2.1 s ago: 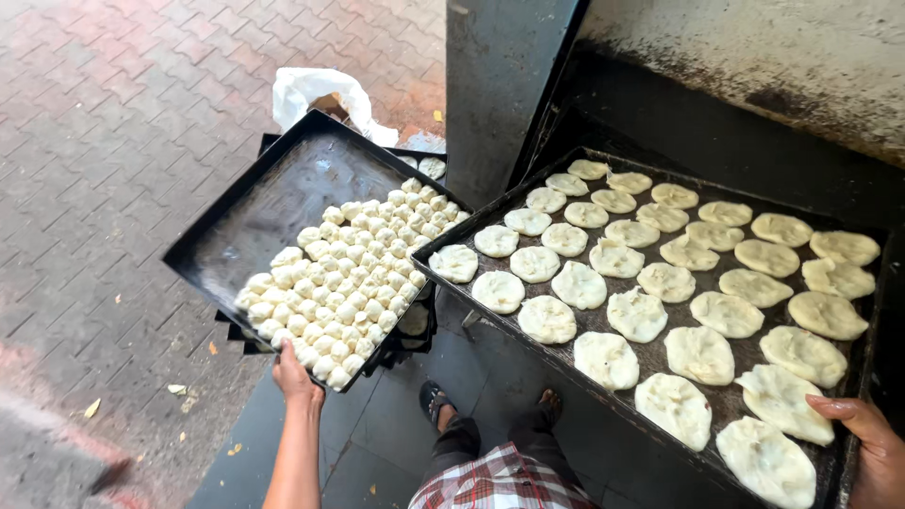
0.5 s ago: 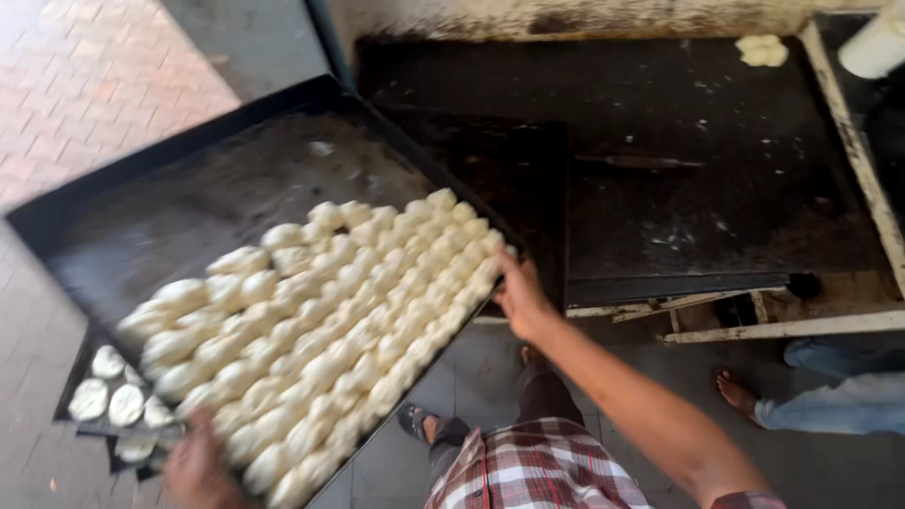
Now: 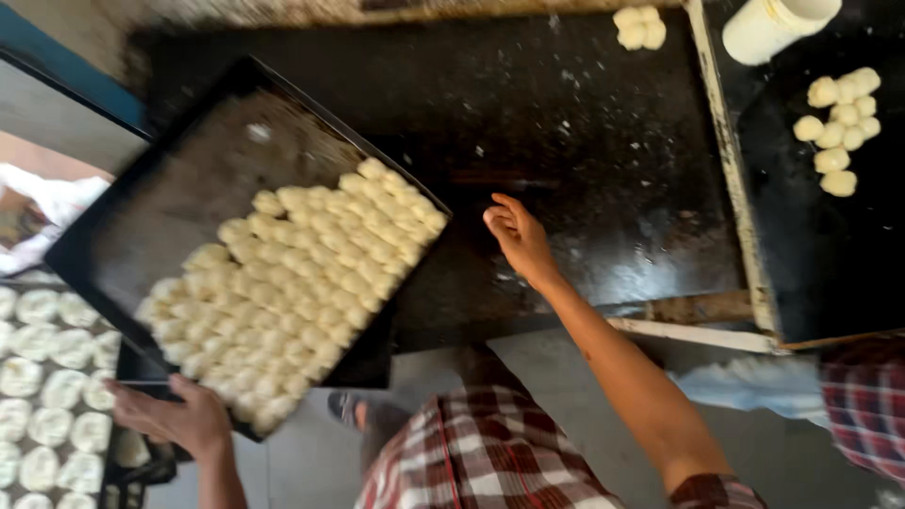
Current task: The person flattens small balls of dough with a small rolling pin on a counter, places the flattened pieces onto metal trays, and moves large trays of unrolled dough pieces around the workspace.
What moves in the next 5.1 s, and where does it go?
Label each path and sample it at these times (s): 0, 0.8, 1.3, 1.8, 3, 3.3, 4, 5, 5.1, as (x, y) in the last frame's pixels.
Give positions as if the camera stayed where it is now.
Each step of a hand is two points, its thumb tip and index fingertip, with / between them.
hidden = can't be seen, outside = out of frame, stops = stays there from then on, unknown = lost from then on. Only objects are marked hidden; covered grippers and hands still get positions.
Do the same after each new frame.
black metal tray with brownish base: (252, 247) (284, 240) (284, 240) (284, 240) (284, 240) (284, 240) (291, 235) (597, 117) (603, 69)
dark wooden rolling pin: (506, 182) (553, 178) (553, 234) (515, 290) (149, 467) (230, 458) (268, 456) (408, 305) (392, 305)
batch of small dough balls: (290, 290) (315, 281) (315, 281) (315, 281) (315, 281) (315, 281) (326, 300) (481, 130) (489, 122)
left hand: (179, 379)/(113, 387) (550, 215)/(553, 167) (549, 265)/(552, 228) (504, 325)/(481, 299) (200, 454)/(189, 437) (267, 449)/(271, 428) (314, 456)/(298, 443) (426, 279)/(410, 278) (417, 290)/(406, 289)
right hand: (488, 220)/(498, 197) (759, 123)/(777, 94) outside outside (261, 384)/(226, 336) (179, 198)/(150, 160) (188, 89)/(237, 71) (624, 187)/(584, 149) (654, 123)/(604, 77)

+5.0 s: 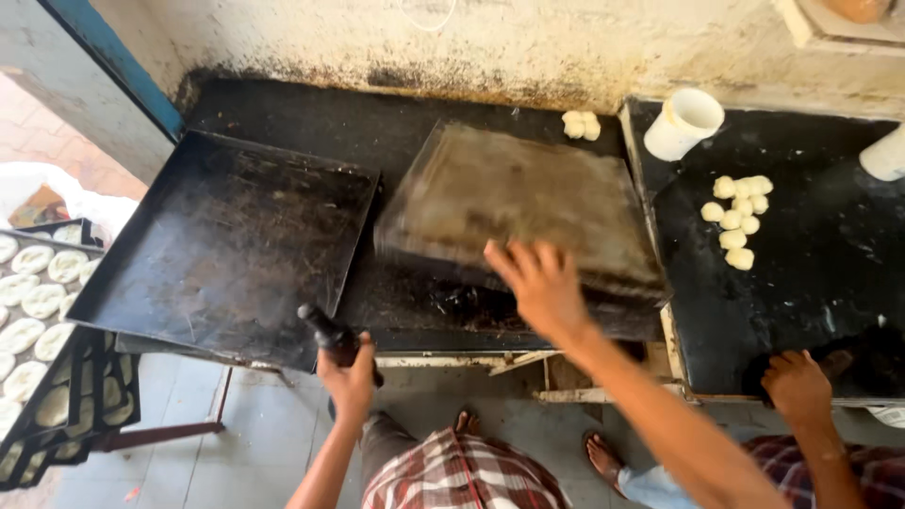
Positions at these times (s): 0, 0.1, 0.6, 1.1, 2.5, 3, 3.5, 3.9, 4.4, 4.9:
black metal tray with brownish base: (523, 212) (530, 177) (531, 213) (521, 209) outside hidden hidden hidden hidden hidden
dark wooden rolling pin: (339, 344) (323, 340) (379, 246) (385, 233) outside outside outside outside outside (295, 431)
empty black metal tray: (233, 247) (233, 247) (233, 247) (233, 247) hidden hidden hidden (32, 451) (133, 378) (133, 378)
left hand: (364, 326)/(350, 323) (353, 334)/(343, 332) (384, 229)/(390, 232) (397, 225)/(393, 230) outside outside outside outside outside/(317, 498) (302, 443)/(281, 414)
right hand: (530, 266)/(494, 230) (555, 220)/(515, 180) (522, 288)/(518, 233) (617, 239)/(612, 255) outside unknown

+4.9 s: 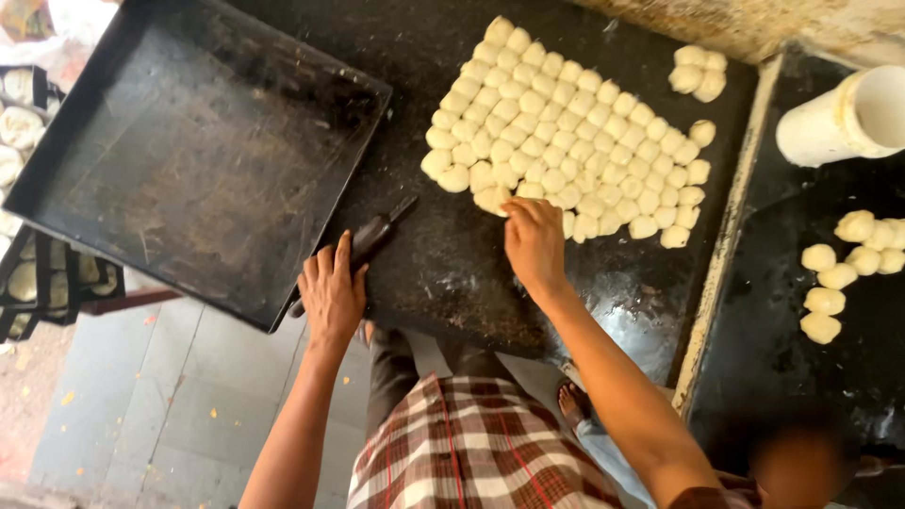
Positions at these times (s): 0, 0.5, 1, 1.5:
dark wooden rolling pin: (356, 252) (366, 245) (371, 244) (392, 249)
single small dough ball: (454, 178) (456, 172) (438, 249) (426, 261)
left hand: (362, 265)/(344, 231) (370, 263)/(352, 225) (383, 258)/(346, 229) (414, 271)/(387, 235)
right hand: (503, 222)/(497, 212) (445, 213)/(436, 196) (416, 305)/(426, 255) (440, 209)/(436, 198)

